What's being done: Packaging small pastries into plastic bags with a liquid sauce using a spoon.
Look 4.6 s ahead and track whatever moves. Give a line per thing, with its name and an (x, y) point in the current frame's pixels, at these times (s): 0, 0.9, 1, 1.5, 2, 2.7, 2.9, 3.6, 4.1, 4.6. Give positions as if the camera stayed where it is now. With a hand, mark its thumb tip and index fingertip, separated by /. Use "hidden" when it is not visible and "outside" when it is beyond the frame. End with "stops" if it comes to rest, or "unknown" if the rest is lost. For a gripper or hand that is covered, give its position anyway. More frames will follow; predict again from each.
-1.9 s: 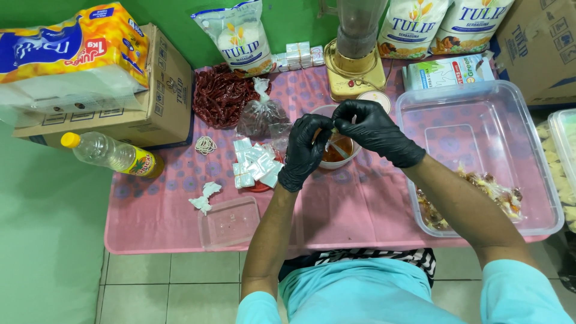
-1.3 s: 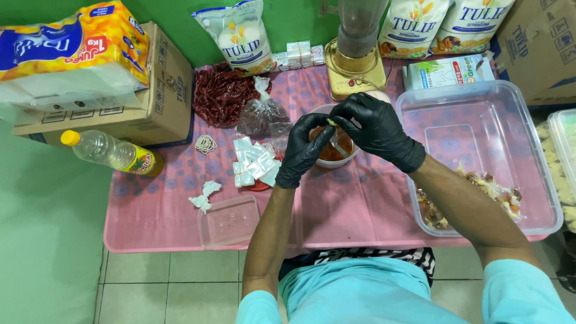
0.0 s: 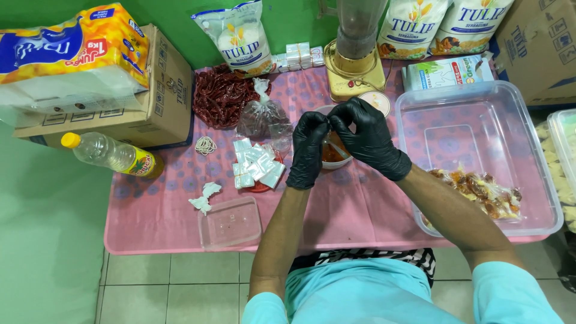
small clear plastic sauce bag: (328, 127) (335, 123) (336, 123) (335, 131) (336, 129) (341, 130) (342, 129) (343, 131) (384, 132) (429, 155)
left hand: (327, 123)/(322, 118) (332, 126)/(334, 119) (332, 127)/(334, 120) (334, 122)/(332, 118) (335, 129)/(331, 125) (344, 133)/(337, 125) (345, 133)/(338, 128) (342, 134)/(339, 127) (338, 136)/(335, 120) (329, 140)/(332, 131)
right hand: (331, 114)/(332, 114) (340, 110)/(341, 110) (343, 108)/(344, 110) (340, 113)/(340, 115) (341, 113)/(341, 117) (345, 119)/(347, 120) (346, 118)/(347, 120) (346, 122)/(347, 125) (402, 121)/(403, 122) (439, 154)/(439, 152)

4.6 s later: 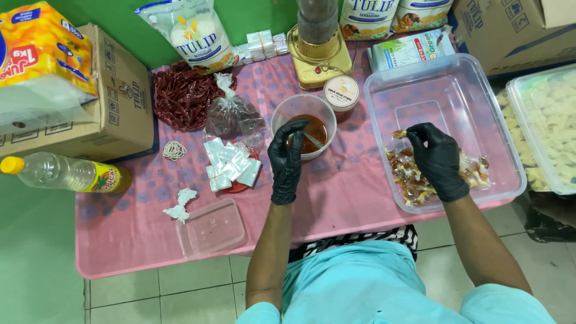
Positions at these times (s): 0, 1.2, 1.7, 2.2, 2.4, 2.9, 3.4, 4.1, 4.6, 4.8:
small clear plastic sauce bag: hidden hidden (230, 153) (284, 124) (287, 124) (296, 128) (294, 134) (289, 127) stops
left hand: (299, 131)/(301, 121) (247, 152)/(228, 145) (237, 140)/(235, 141) (274, 128)/(272, 122) (293, 125)/(283, 119) (291, 119)/(293, 115) (291, 120)/(293, 122) (309, 131)/(303, 112) (313, 128)/(309, 108) (310, 134)/(308, 112)
right hand: (409, 132)/(409, 130) (319, 182)/(322, 185) (302, 180)/(303, 184) (288, 134)/(291, 121) (294, 125)/(296, 122) (313, 115)/(303, 96) (298, 124)/(298, 123) (300, 130)/(290, 125) (306, 130)/(300, 124) (307, 134)/(301, 129)

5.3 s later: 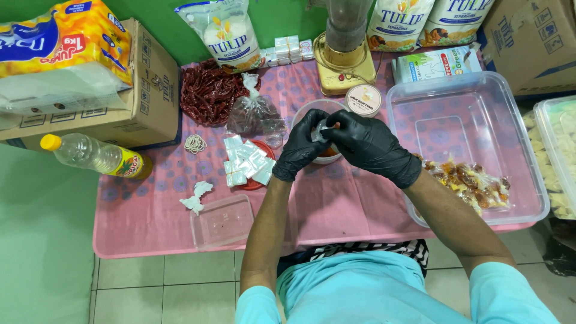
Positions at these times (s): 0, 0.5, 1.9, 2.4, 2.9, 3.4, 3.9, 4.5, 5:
small clear plastic sauce bag: (319, 131) (319, 135) (297, 127) (299, 127) (304, 124) (307, 128) (295, 125) (285, 123) (289, 121)
metal spoon: hidden hidden (323, 134) (319, 124) (324, 120) (322, 123) (329, 130) (341, 122) (353, 113)
left hand: (335, 133)/(333, 119) (334, 139)/(334, 123) (317, 124)/(307, 117) (318, 124)/(308, 115) (325, 122)/(315, 113) (328, 125)/(314, 116) (315, 118)/(305, 108) (305, 117)/(294, 108) (309, 115)/(297, 112)
right hand: (332, 137)/(325, 133) (337, 144)/(326, 139) (338, 129)/(338, 121) (322, 121)/(321, 114) (324, 118)/(319, 112) (327, 120)/(327, 119) (346, 113)/(339, 118) (371, 111)/(363, 111) (391, 101)/(384, 100)

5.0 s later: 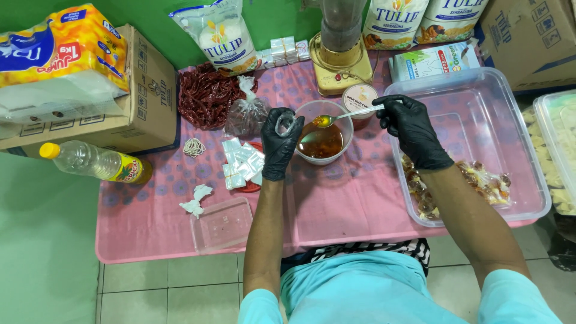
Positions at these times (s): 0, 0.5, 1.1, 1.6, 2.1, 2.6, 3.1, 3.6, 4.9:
small clear plastic sauce bag: (284, 124) (297, 123) (304, 124) (300, 123) (292, 126) (296, 126) (301, 121) (302, 118) (292, 117)
metal spoon: (348, 114) (348, 104) (330, 113) (321, 127) (347, 109) (323, 137) (327, 143) (332, 136) (345, 128)
left hand: (304, 117)/(293, 115) (314, 119)/(302, 112) (319, 119)/(308, 112) (318, 117)/(306, 113) (310, 118)/(298, 116) (314, 118)/(301, 115) (321, 112)/(309, 108) (321, 110)/(309, 108) (312, 109)/(299, 109)
right hand: (386, 102)/(379, 100) (393, 86)/(385, 86) (350, 101)/(343, 100) (347, 132)/(334, 128) (376, 103)/(367, 101) (325, 136)/(328, 134) (330, 139)/(330, 136) (345, 120)/(341, 126) (371, 115)/(364, 117)

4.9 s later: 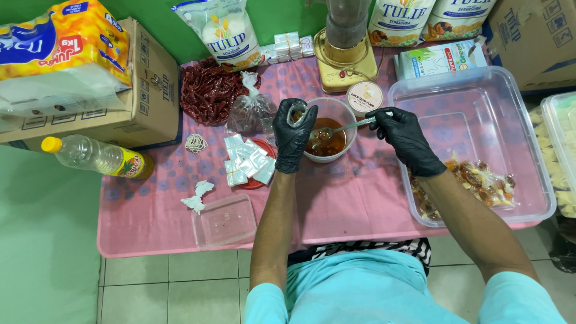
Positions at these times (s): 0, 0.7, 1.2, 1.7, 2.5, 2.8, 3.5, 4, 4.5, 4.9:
small clear plastic sauce bag: (296, 114) (297, 115) (295, 116) (304, 115) (315, 116) (311, 116) (305, 117) (304, 115) (314, 121) (319, 124)
metal spoon: (349, 126) (351, 126) (356, 123) (371, 101) (336, 104) (301, 125) (320, 117) (339, 132) (332, 140) (332, 140)
left hand: (316, 106)/(303, 106) (317, 109)/(304, 108) (315, 109)/(302, 107) (324, 107)/(310, 103) (332, 111)/(317, 106) (328, 108)/(315, 106) (324, 105)/(311, 102) (324, 107)/(310, 104) (335, 117)/(316, 91) (344, 124)/(301, 79)
right hand: (376, 113)/(369, 115) (379, 112)/(372, 117) (388, 112)/(382, 113) (415, 83)/(406, 82) (370, 73)/(360, 75) (341, 101)/(332, 102) (370, 101)/(361, 98) (358, 115)/(354, 115) (348, 104)/(345, 99) (323, 105)/(317, 107)

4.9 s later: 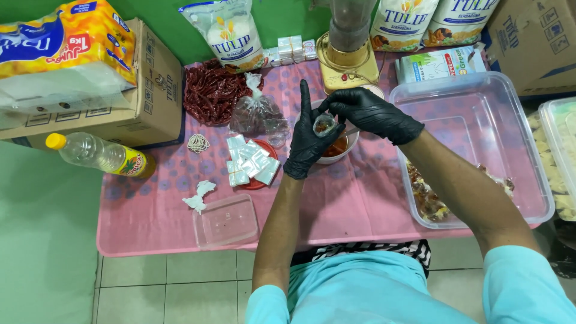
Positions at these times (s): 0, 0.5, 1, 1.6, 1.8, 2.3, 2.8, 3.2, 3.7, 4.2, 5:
small clear plastic sauce bag: (323, 125) (324, 131) (323, 121) (325, 120) (323, 127) (319, 119) (318, 117) (316, 108) (315, 111) (319, 111) (321, 116)
left hand: (347, 126)/(306, 80) (346, 132)/(310, 87) (326, 122)/(322, 105) (329, 124)/(323, 120) (334, 127)/(329, 121) (321, 116)/(318, 118) (318, 116)/(314, 119) (320, 117)/(318, 114) (321, 116)/(316, 115) (322, 118)/(320, 116) (327, 118)/(328, 121)
right hand: (327, 106)/(321, 108) (326, 130)/(321, 128) (320, 114)/(319, 112) (320, 101)/(317, 98) (322, 131)/(321, 120) (321, 120)/(318, 102) (320, 104)/(324, 96) (320, 107)/(323, 107) (319, 109)/(321, 106) (312, 126)/(307, 85) (319, 126)/(316, 92)

